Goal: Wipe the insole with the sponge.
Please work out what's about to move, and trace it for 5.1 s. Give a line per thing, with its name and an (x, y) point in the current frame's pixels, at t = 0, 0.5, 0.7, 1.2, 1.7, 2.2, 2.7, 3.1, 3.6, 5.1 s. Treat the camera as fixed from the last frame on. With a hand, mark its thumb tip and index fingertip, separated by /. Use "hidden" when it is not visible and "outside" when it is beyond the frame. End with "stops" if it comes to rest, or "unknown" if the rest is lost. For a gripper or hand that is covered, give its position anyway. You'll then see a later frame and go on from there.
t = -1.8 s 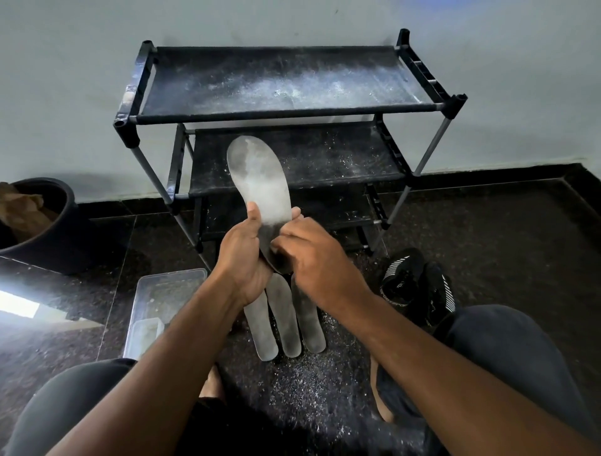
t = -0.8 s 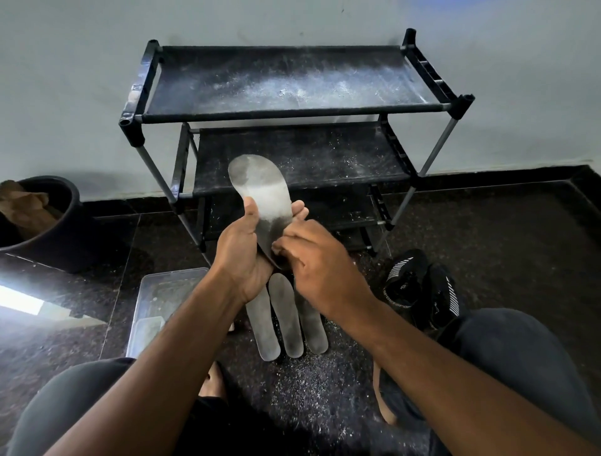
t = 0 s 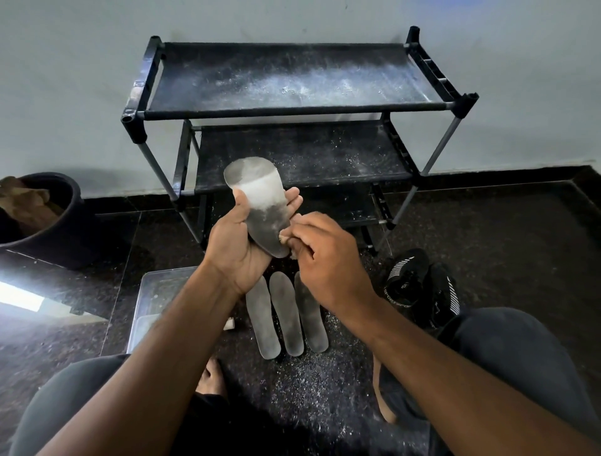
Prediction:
grey insole: (263, 205) (262, 206) (271, 211) (280, 210) (263, 208) (257, 211) (265, 212) (261, 211) (258, 210) (306, 195)
small beige sponge: (284, 239) (280, 241) (277, 244) (289, 230) (277, 244) (275, 243) (265, 251) (266, 252) (287, 234) (301, 223)
left hand: (240, 190)/(287, 196) (242, 194)/(289, 197) (248, 196)/(298, 205) (274, 209)/(298, 205) (250, 205)/(281, 200) (242, 202)/(274, 195) (250, 204)/(283, 199) (248, 201)/(282, 196) (245, 196)/(279, 188) (279, 206)/(325, 226)
right hand: (295, 237)/(287, 234) (292, 238)/(285, 234) (287, 240)/(281, 237) (296, 228)/(290, 223) (288, 240)/(278, 239) (287, 240)/(279, 238) (283, 249)/(272, 245) (285, 252)/(272, 247) (299, 235)/(289, 232) (307, 221)/(303, 219)

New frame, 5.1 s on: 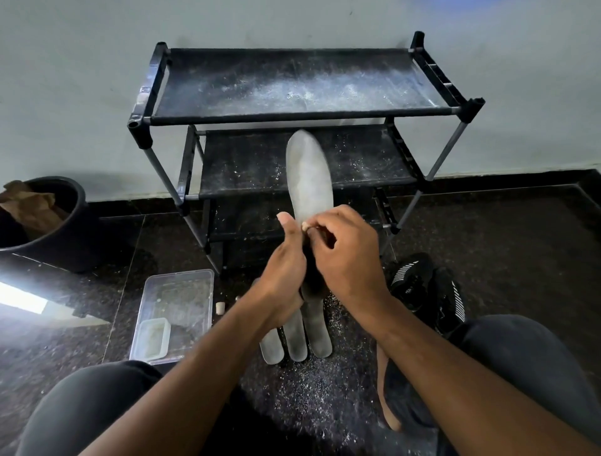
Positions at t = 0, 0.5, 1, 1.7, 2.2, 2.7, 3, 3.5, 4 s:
grey insole: (311, 200) (278, 205) (305, 214) (306, 216) (301, 220) (306, 220) (320, 212) (297, 226) (309, 233)
small beige sponge: (306, 228) (285, 270) (292, 248) (293, 243) (291, 250) (296, 246) (306, 240) (287, 266) (312, 232)
left hand: (284, 212)/(329, 232) (255, 209)/(303, 233) (285, 224)/(319, 232) (269, 215)/(319, 231) (258, 212)/(313, 220) (272, 219)/(327, 236) (281, 222)/(327, 231) (264, 215)/(306, 230) (291, 228)/(324, 240)
right hand: (312, 226)/(308, 225) (291, 269)/(287, 275) (303, 246)/(296, 246) (299, 245)/(296, 243) (298, 253)/(295, 251) (301, 247)/(298, 248) (312, 238)/(309, 238) (289, 260)/(286, 262) (320, 226)/(314, 228)

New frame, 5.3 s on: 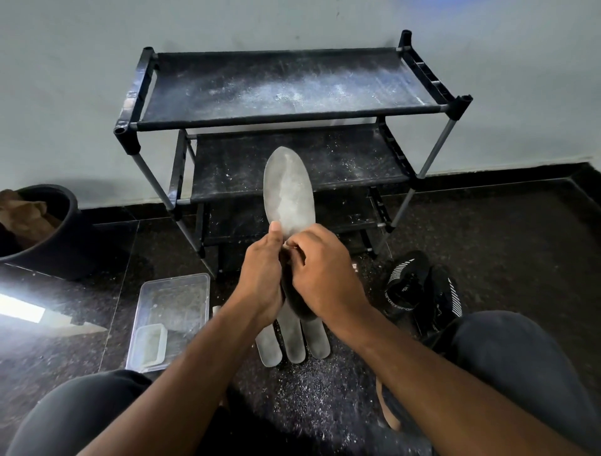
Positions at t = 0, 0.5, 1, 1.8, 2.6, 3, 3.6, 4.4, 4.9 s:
small beige sponge: (286, 246) (299, 235) (295, 237) (305, 238) (280, 263) (288, 252) (285, 258) (284, 247) (286, 246)
left hand: (274, 224)/(304, 232) (278, 225)/(309, 231) (274, 224)/(304, 231) (266, 221)/(294, 230) (269, 223)/(297, 233) (259, 217)/(301, 227) (252, 212)/(321, 229) (269, 218)/(321, 234) (273, 221)/(319, 234)
right hand: (292, 243)/(291, 249) (306, 232)/(306, 232) (300, 238)/(300, 237) (309, 239)/(305, 237) (284, 258)/(284, 261) (292, 246)/(291, 242) (290, 250)/(285, 252) (293, 247)/(284, 241) (291, 248)/(288, 240)

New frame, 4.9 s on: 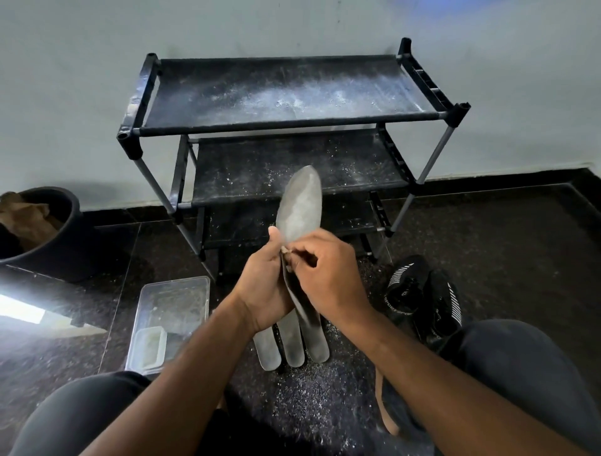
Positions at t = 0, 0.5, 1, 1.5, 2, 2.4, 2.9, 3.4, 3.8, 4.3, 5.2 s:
grey insole: (297, 228) (298, 229) (282, 248) (279, 240) (288, 237) (288, 236) (285, 245) (288, 246) (289, 244) (281, 239) (284, 232)
small beige sponge: (285, 251) (282, 253) (310, 244) (289, 282) (282, 272) (282, 273) (301, 256) (301, 251) (310, 242) (290, 253) (275, 266)
left hand: (273, 225)/(318, 239) (275, 228)/(317, 239) (260, 217)/(313, 233) (258, 224)/(302, 235) (271, 225)/(311, 242) (273, 226)/(306, 239) (268, 230)/(308, 237) (274, 229)/(306, 240) (273, 228)/(303, 240) (265, 225)/(305, 236) (273, 229)/(308, 242)
right hand: (291, 253)/(287, 245) (284, 254)/(282, 249) (311, 237)/(311, 237) (288, 270)/(291, 275) (284, 259)/(285, 263) (287, 264)/(284, 270) (300, 250)/(300, 255) (311, 252)/(303, 253) (319, 241)/(314, 243) (293, 254)/(292, 256) (281, 264)/(280, 264)

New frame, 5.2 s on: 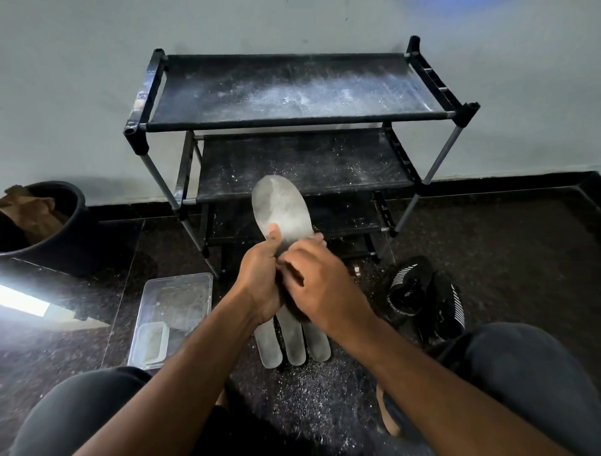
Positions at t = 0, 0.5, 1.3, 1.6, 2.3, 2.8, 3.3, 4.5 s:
grey insole: (289, 230) (280, 240) (276, 217) (264, 212) (248, 211) (241, 211) (256, 209) (295, 245)
small beige sponge: (280, 264) (302, 248) (296, 253) (288, 258) (272, 270) (287, 270) (283, 255) (304, 232)
left hand: (278, 227)/(313, 241) (262, 217)/(293, 233) (287, 228)/(303, 237) (274, 223)/(293, 230) (263, 222)/(284, 226) (256, 219)/(277, 221) (265, 218)/(288, 226) (277, 219)/(311, 246)
right hand: (285, 262)/(285, 262) (312, 244)/(305, 238) (299, 251)/(293, 242) (296, 265)/(288, 261) (281, 274)/(276, 280) (292, 273)/(286, 274) (289, 268)/(283, 260) (312, 238)/(307, 224)

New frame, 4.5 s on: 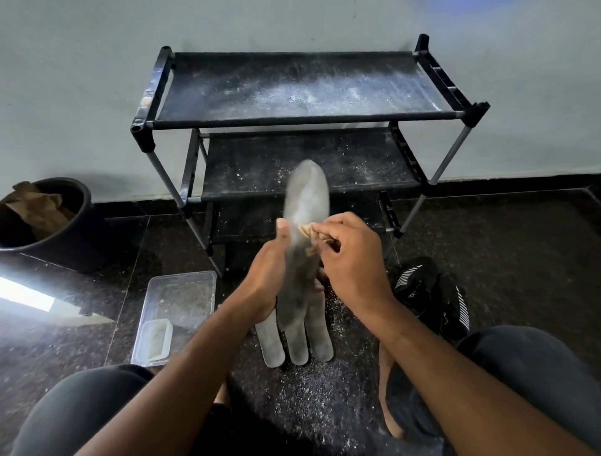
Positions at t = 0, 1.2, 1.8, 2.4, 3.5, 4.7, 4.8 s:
grey insole: (300, 244) (308, 266) (306, 234) (302, 265) (302, 265) (295, 271) (296, 270)
small beige sponge: (309, 232) (304, 236) (294, 252) (299, 247) (305, 231) (290, 252) (292, 251)
left hand: (282, 218)/(315, 246) (296, 237)/(331, 246) (281, 224)/(319, 236) (287, 233)/(323, 242) (290, 226)/(316, 243) (299, 237)/(318, 246) (294, 236)/(315, 246)
right hand: (316, 238)/(312, 224) (312, 243)/(310, 249) (298, 260)/(294, 259) (309, 244)/(307, 253) (312, 235)/(313, 232) (300, 253)/(293, 252) (302, 249)/(295, 251)

